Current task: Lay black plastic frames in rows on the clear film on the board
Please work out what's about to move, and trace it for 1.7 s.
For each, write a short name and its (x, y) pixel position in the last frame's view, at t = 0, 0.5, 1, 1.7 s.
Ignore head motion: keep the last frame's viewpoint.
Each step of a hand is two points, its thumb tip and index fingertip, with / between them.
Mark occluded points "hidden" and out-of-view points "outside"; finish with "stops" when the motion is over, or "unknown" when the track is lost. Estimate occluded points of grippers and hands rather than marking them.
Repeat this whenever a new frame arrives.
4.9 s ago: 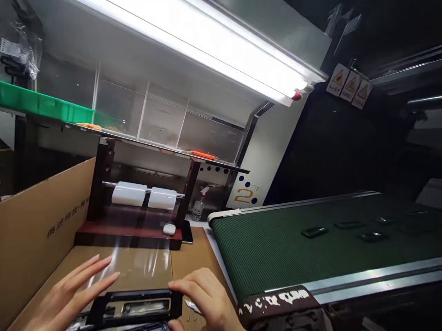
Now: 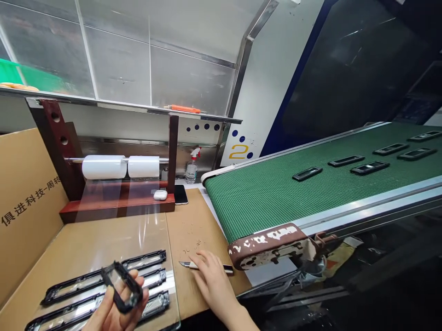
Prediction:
black plastic frame: hidden (153, 302) (155, 273) (143, 244)
utility knife: (206, 267) hidden hidden (218, 269)
right hand: (197, 268)/(189, 256) (179, 293)/(173, 271) (178, 281)/(177, 257) (158, 248)/(156, 235)

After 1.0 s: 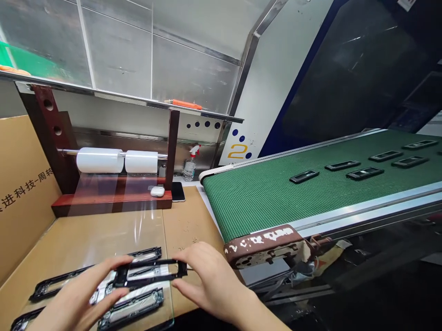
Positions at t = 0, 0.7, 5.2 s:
black plastic frame: (150, 272) (139, 241) (138, 241)
utility knife: hidden (213, 267) (195, 261)
right hand: (173, 280)/(173, 256) (153, 245)/(152, 232) (198, 265)/(188, 256)

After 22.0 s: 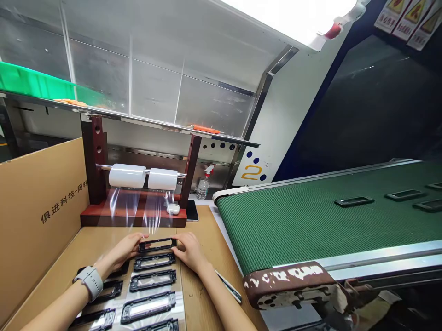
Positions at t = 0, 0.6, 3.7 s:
left hand: (145, 229)/(148, 234) (146, 231)/(148, 236) (140, 258)/(138, 224)
right hand: (173, 248)/(171, 238) (172, 249)/(170, 239) (204, 260)/(199, 244)

